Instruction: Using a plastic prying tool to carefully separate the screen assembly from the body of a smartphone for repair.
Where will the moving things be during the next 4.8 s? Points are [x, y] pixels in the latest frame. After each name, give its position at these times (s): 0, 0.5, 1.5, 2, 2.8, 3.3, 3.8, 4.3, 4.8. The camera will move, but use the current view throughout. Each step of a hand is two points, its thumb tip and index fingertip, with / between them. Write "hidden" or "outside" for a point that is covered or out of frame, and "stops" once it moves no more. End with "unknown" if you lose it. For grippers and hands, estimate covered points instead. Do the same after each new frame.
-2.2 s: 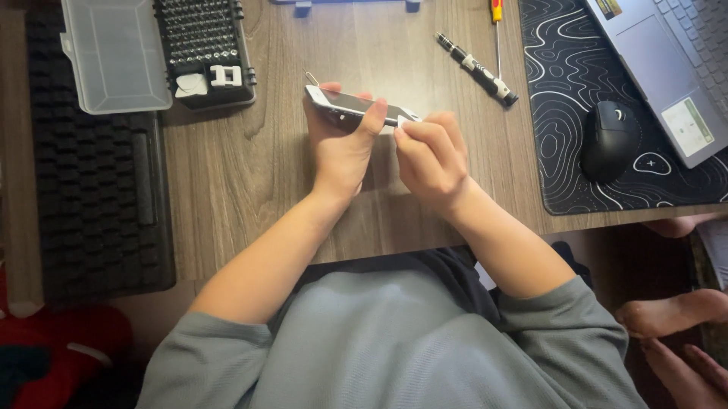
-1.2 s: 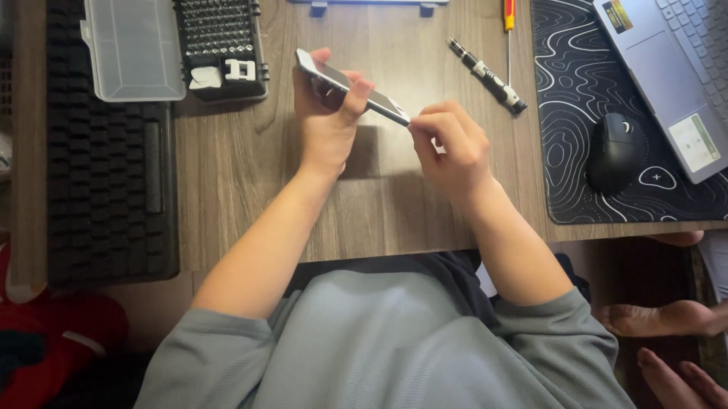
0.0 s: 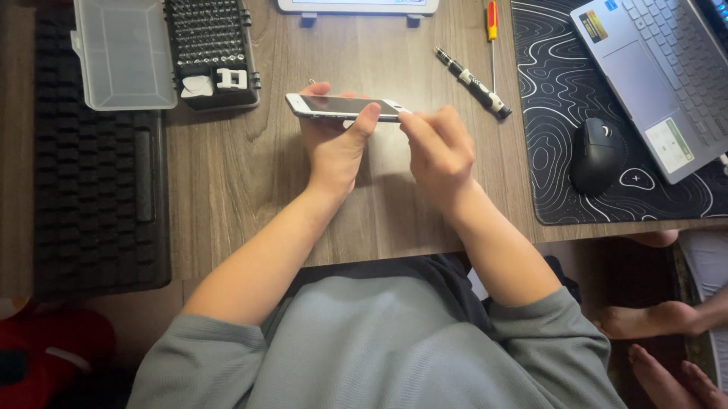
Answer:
smartphone body: [347, 112] [342, 100] [346, 109] [344, 93] [362, 96] [362, 97] [352, 99] stops
white phone screen assembly: [347, 106] [342, 94] [346, 104] [346, 89] [364, 92] [364, 93] [350, 96] [352, 94] [369, 91]
left hand: [380, 107]/[327, 88] [374, 98]/[318, 77] [378, 103]/[326, 90] [356, 97]/[336, 52] [384, 110]/[357, 64] [382, 108]/[358, 64] [344, 91]/[357, 87] [340, 89]/[357, 86] [332, 86]/[364, 88]
right hand: [409, 118]/[400, 116] [419, 113]/[415, 115] [407, 122]/[403, 125] [410, 127]/[405, 115] [383, 145]/[380, 105] [383, 146]/[382, 105] [375, 144]/[375, 109] [367, 149]/[371, 109] [383, 135]/[374, 109]

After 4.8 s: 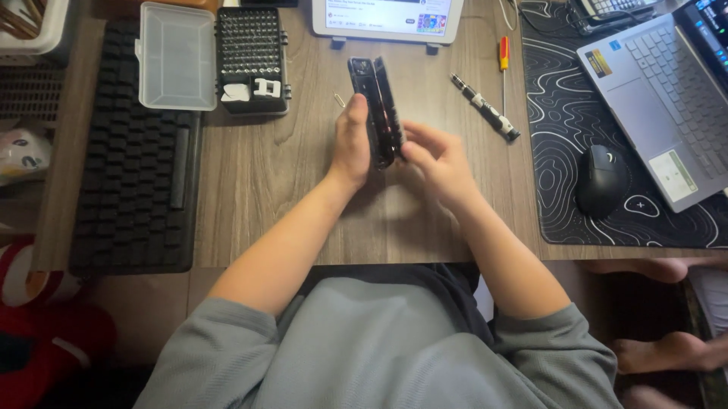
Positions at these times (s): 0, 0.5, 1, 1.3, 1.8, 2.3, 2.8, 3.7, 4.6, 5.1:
smartphone body: [370, 114] [364, 115] [348, 134] [340, 142] [343, 145] [342, 142] [343, 133] [368, 144] [393, 182] [393, 182]
white phone screen assembly: [388, 108] [407, 111] [390, 128] [382, 140] [384, 144] [422, 156] stops
white triangular plastic prying pick: hidden hidden hidden [416, 125] [416, 125] [416, 125] [422, 155] [441, 214] [406, 160] [403, 164]
black phone battery: hidden [362, 120] [344, 136] [335, 138] [335, 138] [336, 143] [337, 129] [367, 129] [387, 182] [387, 182]
left hand: [356, 100]/[384, 104] [348, 91]/[379, 105] [333, 104]/[358, 118] [341, 127]/[345, 114] [339, 157]/[315, 109] [347, 169]/[326, 114] [374, 192]/[367, 146] [394, 197]/[389, 149] [394, 196]/[407, 155] [394, 197]/[406, 155]
right hand: [399, 145]/[392, 122] [427, 131]/[406, 136] [410, 143]/[396, 123] [400, 157]/[391, 137] [405, 165]/[405, 127] [429, 150]/[428, 128] [411, 206]/[423, 167] [443, 239]/[441, 233] [417, 182]/[413, 180] [409, 182]/[411, 185]

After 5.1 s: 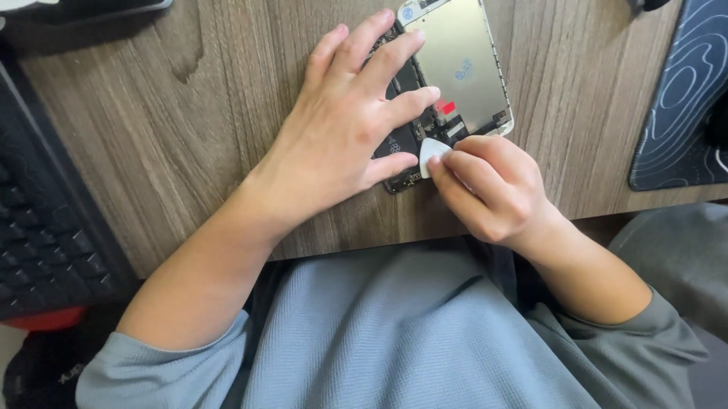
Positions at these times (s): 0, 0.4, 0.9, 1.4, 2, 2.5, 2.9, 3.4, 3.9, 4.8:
white triangular plastic prying pick: [432, 156] [431, 157] [431, 156] [446, 162] [439, 155] [435, 156] [434, 154] [518, 94] [531, 28] [531, 28]
black and silver precision screwdriver: [651, 3] [651, 3] [651, 3] [651, 3] [651, 3] [651, 3] [651, 3] [651, 3] [651, 3] outside
left hand: [410, 164]/[433, 93] [412, 166]/[433, 88] [410, 165]/[431, 89] [413, 168]/[434, 94] [412, 168]/[435, 94] [410, 168]/[436, 93] [411, 167]/[435, 94] [412, 168]/[433, 99] [413, 171]/[438, 99] [383, 136]/[377, 47]
right hand: [439, 159]/[442, 162] [430, 158]/[449, 181] [436, 157]/[453, 181] [451, 173]/[454, 170] [445, 163]/[450, 166] [439, 165]/[458, 187] [441, 168]/[462, 193] [554, 109]/[545, 122] [637, 49]/outside outside

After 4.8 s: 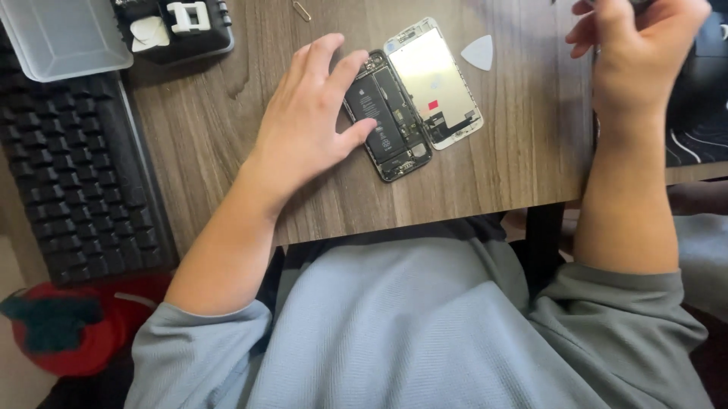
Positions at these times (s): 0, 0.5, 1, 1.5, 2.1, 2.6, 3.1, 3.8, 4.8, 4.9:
smartphone body: [387, 116] [387, 116] [387, 116] [387, 116] [387, 116] [379, 132] stops
white triangular plastic prying pick: [479, 52] [479, 52] [479, 52] [496, 118] [467, 172] [398, 154] [394, 152] stops
black and silver precision screwdriver: [637, 5] [603, 4] [510, 32] [489, 39] stops
black phone battery: [377, 117] [377, 117] [377, 117] [377, 117] [377, 117] [369, 137] stops
left hand: [372, 126]/[361, 58] [392, 148]/[390, 81] [385, 153]/[385, 87] [385, 156]/[386, 86] [384, 159]/[390, 95] [376, 164]/[393, 114] stops
right hand: outside/[601, 5] [632, 4]/[641, 0] [523, 38]/[528, 26] [484, 179]/[491, 129] [476, 183]/[474, 181] [397, 159]/[400, 156] [393, 155]/[394, 154] [388, 154]/[398, 160] stops

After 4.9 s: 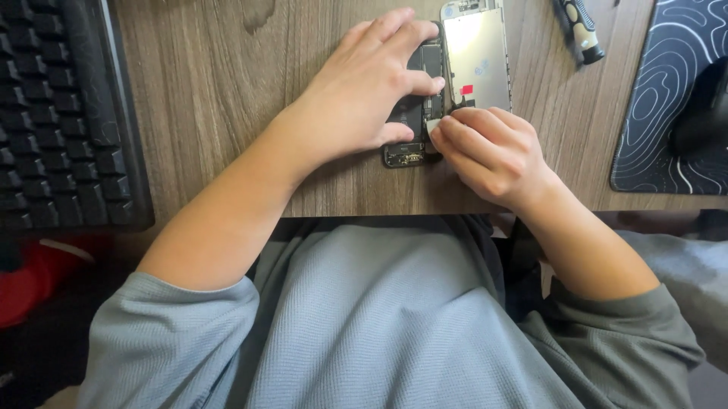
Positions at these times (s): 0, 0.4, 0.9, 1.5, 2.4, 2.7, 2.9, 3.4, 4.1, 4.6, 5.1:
white triangular plastic prying pick: [433, 128] [434, 129] [435, 127] [459, 110] [445, 106] [436, 114] hidden hidden hidden [515, 82] [469, 114]
left hand: [408, 140]/[435, 90] [408, 141]/[436, 91] [409, 139]/[437, 89] [407, 142]/[437, 90] [409, 140]/[441, 70] stops
right hand: [440, 131]/[444, 138] [441, 133]/[443, 137] [443, 131]/[448, 139] [460, 114]/[459, 100] [451, 99]/[445, 98] [460, 99]/[442, 122] [446, 106]/[437, 123] [460, 98]/[440, 122] [459, 98]/[438, 120] [535, 70]/[526, 82] [492, 108]/[485, 116]

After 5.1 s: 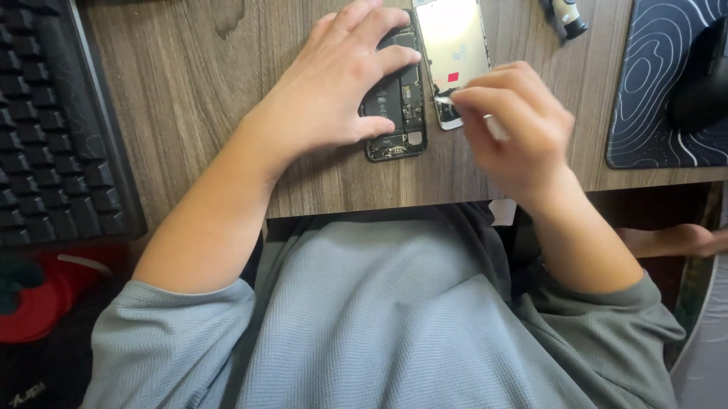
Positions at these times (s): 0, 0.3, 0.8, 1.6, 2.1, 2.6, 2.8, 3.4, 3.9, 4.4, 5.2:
white triangular plastic prying pick: [446, 100] [418, 109] [406, 114] [410, 114] [442, 107] [512, 74] [441, 127] [403, 139] [396, 148] [399, 140] [551, 26]
black phone battery: [384, 98] [384, 98] [384, 98] [384, 98] [384, 98] [384, 98] [384, 98] [384, 98] [384, 98] [384, 104] [314, 69]
left hand: [390, 135]/[415, 60] [392, 132]/[415, 66] [392, 132]/[412, 71] [392, 132]/[412, 75] [392, 134]/[412, 75] [388, 130]/[409, 62] [383, 156]/[411, 63] [380, 154]/[412, 59] [384, 154]/[415, 54] [380, 147]/[413, 51] [311, 114]/[341, 25]
right hand: [465, 92]/[458, 100] [428, 120]/[425, 117] [413, 120]/[409, 116] [413, 121]/[415, 124] [450, 123]/[443, 115] [521, 68]/[522, 50] [443, 136]/[441, 115] [417, 133]/[413, 131] [402, 144]/[414, 152] [408, 122]/[430, 141] [561, 27]/[556, 25]

